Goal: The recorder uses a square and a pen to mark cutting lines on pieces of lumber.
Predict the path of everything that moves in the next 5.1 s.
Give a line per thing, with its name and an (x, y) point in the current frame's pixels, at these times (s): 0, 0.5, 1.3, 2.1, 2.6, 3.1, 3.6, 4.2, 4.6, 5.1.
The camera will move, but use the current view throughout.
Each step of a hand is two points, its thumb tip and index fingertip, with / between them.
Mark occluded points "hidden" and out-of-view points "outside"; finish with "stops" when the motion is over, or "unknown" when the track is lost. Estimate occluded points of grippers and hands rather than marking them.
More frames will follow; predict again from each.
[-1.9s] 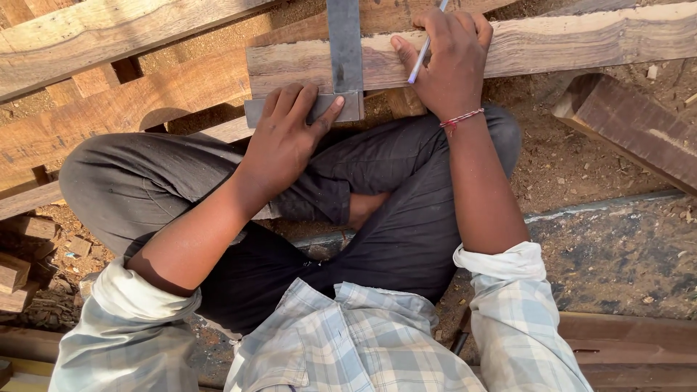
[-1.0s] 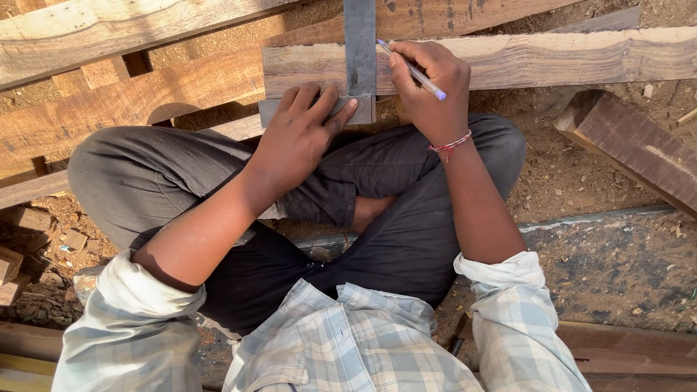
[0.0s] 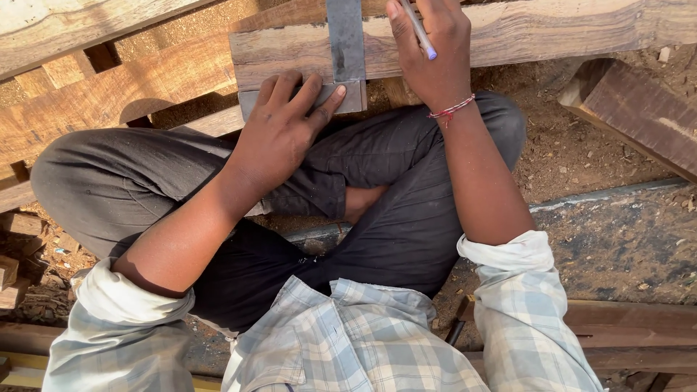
metal try square: (347, 63) (348, 63) (343, 64) (343, 66) (350, 69) (230, 23) (182, 6) outside stops
white and blue ballpoint pen: (414, 22) (417, 24) (418, 26) (418, 38) (401, 111) (451, 74) (522, 59) (589, 72) (592, 106) (533, 148)
grained plank with pale rough edge: (490, 33) (490, 33) (490, 33) (490, 33) (490, 33) (490, 33) (490, 33) (588, 40) (661, 103) (446, 86)
left hand: (313, 125)/(340, 88) (311, 122)/(343, 87) (310, 122)/(342, 85) (311, 124)/(341, 87) (314, 124)/(343, 88) (204, 61)/(207, 24) (168, 31)/(169, 23) (326, 51)/(269, 57) (304, 142)/(220, 131) (130, 235)/(72, 236)
right hand: (392, 6)/outside (395, 9)/(397, 6) (396, 13)/(402, 19) (395, 18)/(397, 18) (387, 98)/(384, 92) (441, 56)/(440, 47) (525, 55)/(509, 24) (613, 25)/(591, 16) (633, 71)/(608, 30) (529, 128)/outside

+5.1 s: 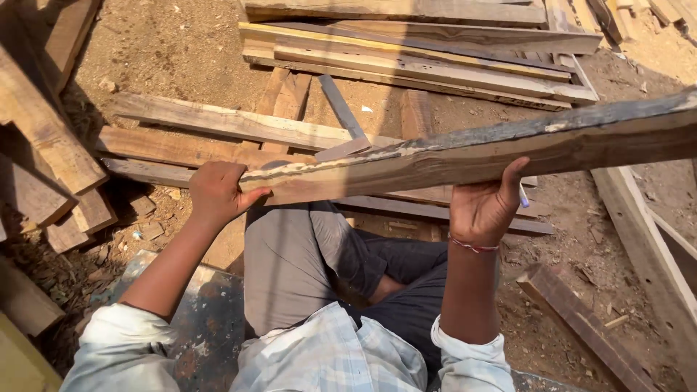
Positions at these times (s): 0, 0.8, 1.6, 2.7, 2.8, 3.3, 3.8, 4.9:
metal try square: (351, 126) (351, 126) (351, 126) (344, 112) (346, 114) (341, 80) (302, 75) (329, 78)
white and blue ballpoint pen: (522, 194) hidden (308, 133) (362, 149) (365, 151) (358, 143) (396, 132) (448, 187)
grained plank with pale rough edge: (501, 150) (29, 125) (45, 166) hidden hidden hidden hidden hidden
orange-brown plank with dark marks: (278, 161) (278, 161) (278, 161) (278, 161) (278, 161) (309, 167) (329, 154) (320, 142)
left hand: (271, 190)/(244, 172) (107, 219)/(121, 219) (65, 197)/(59, 205) (331, 144)/(323, 125) (336, 138)/(324, 124) (344, 116)/(322, 114) (315, 103)/(301, 95) (330, 121)/(317, 105)

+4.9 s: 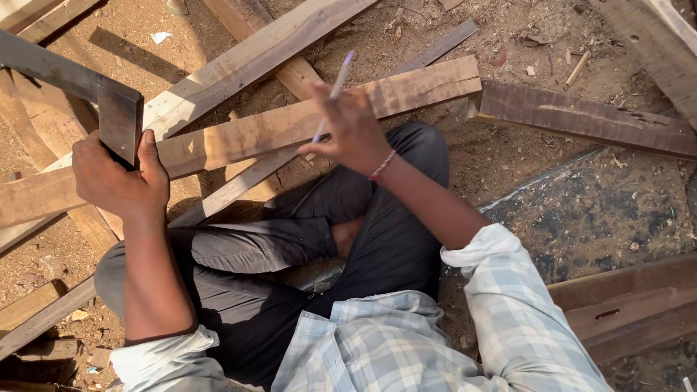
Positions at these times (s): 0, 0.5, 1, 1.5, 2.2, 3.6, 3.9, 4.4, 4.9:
metal try square: (93, 87) (130, 75) (207, 75) (280, 117) (284, 110) (284, 112) (286, 112) (286, 108) (291, 113)
white and blue ballpoint pen: (333, 96) (450, 65) (439, 56) (391, 74) (390, 84) stops
orange-brown plank with dark marks: (174, 155) (179, 157) (136, 162) (151, 129) (165, 137) (150, 138) (155, 138) (159, 136) (139, 141)
left hand: (146, 142)/(111, 140) (157, 145)/(136, 144) (217, 147)/(183, 135) (248, 161)/(250, 131) (264, 159)/(289, 134) (264, 158)/(290, 134) (265, 159)/(290, 136) (263, 157)/(289, 134) (267, 168)/(293, 143)
right hand: (301, 159)/(309, 84) (455, 99)/(435, 66) (434, 95)/(410, 68) (383, 121)/(361, 88) (376, 124)/(361, 94) (367, 133)/(359, 95) (367, 133)/(360, 96) (367, 132)/(361, 93) (366, 121)/(364, 79)

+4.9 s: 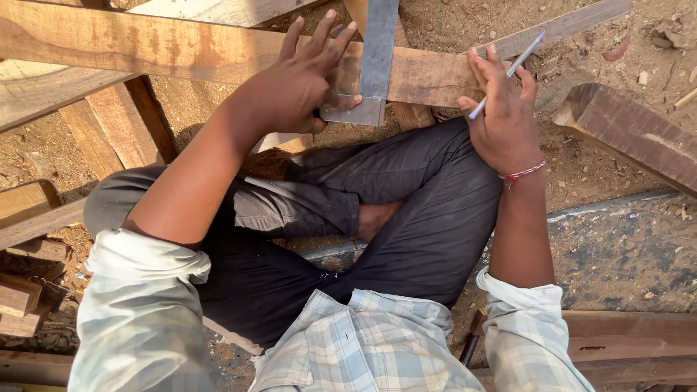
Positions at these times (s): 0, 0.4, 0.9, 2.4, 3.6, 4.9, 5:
metal try square: (374, 81) (377, 79) (376, 78) (381, 67) (382, 72) (69, 32) (45, 31)
white and blue ballpoint pen: (507, 74) (438, 84) (413, 142) (440, 35) (442, 112) (230, 23) (189, 4)
orange-brown plank with dark marks: (174, 49) (158, 50) (150, 50) (166, 37) (168, 45) (155, 57) (136, 47)
left hand: (317, 129)/(355, 108) (317, 133)/(353, 113) (319, 134)/(352, 110) (338, 105)/(367, 85) (328, 125)/(361, 101) outside outside
right hand: (450, 106)/(472, 58) (442, 79)/(439, 61) (414, 123)/(406, 116) (428, 34)/(432, 19) (423, 118)/(420, 105) (218, 83)/(215, 16) (183, 86)/(175, 4)

